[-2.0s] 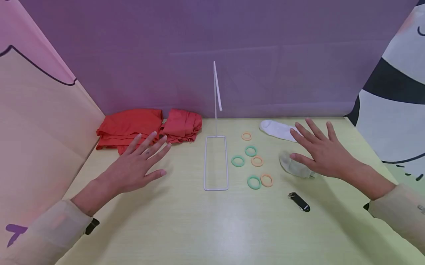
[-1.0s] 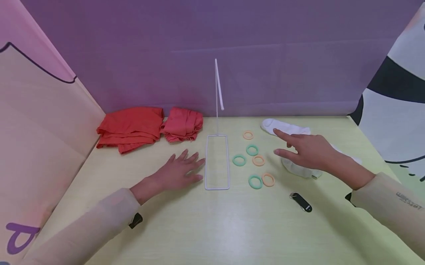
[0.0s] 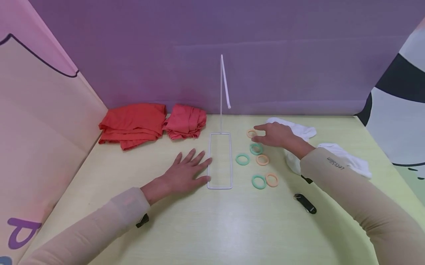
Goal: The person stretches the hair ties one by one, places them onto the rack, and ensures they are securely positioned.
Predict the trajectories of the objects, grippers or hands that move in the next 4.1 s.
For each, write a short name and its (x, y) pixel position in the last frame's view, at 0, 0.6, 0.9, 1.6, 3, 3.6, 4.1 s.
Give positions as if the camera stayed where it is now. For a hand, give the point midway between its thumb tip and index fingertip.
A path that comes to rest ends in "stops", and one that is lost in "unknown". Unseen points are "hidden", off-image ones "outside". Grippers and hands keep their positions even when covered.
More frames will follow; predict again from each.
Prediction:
orange hair tie: (252, 134) (252, 133) (252, 133) (251, 133) (232, 117) (229, 97) (227, 78)
right hand: (246, 133) (245, 133) (244, 133) (243, 131) (226, 117) (225, 98) (224, 80)

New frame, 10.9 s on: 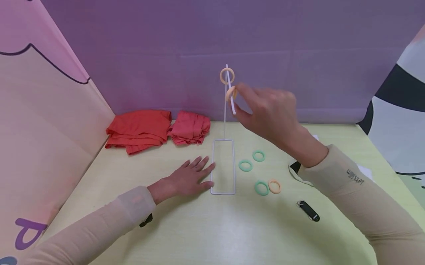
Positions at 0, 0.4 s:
orange hair tie: (232, 94) (231, 80)
right hand: (231, 96) (228, 83)

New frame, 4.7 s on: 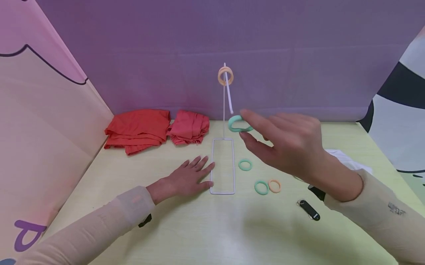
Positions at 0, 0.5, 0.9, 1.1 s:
green hair tie: (240, 124) (233, 106) (231, 92) hidden
right hand: (236, 125) (229, 106) (226, 93) unknown

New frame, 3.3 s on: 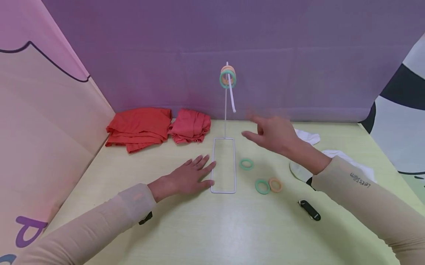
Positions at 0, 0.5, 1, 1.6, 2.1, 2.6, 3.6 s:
green hair tie: (247, 164) (247, 164) (247, 164) (247, 165) (246, 154) (245, 135) (232, 93)
right hand: (237, 126) (241, 163) (238, 165) (238, 166) (238, 154) (237, 136) (227, 94)

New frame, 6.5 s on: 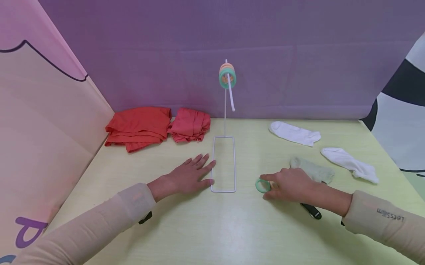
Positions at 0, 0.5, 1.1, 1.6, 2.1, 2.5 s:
green hair tie: (263, 185) (262, 185) (259, 176) (255, 131) (235, 105) (232, 90)
right hand: (255, 186) (254, 184) (252, 175) (249, 133) (231, 107) (227, 92)

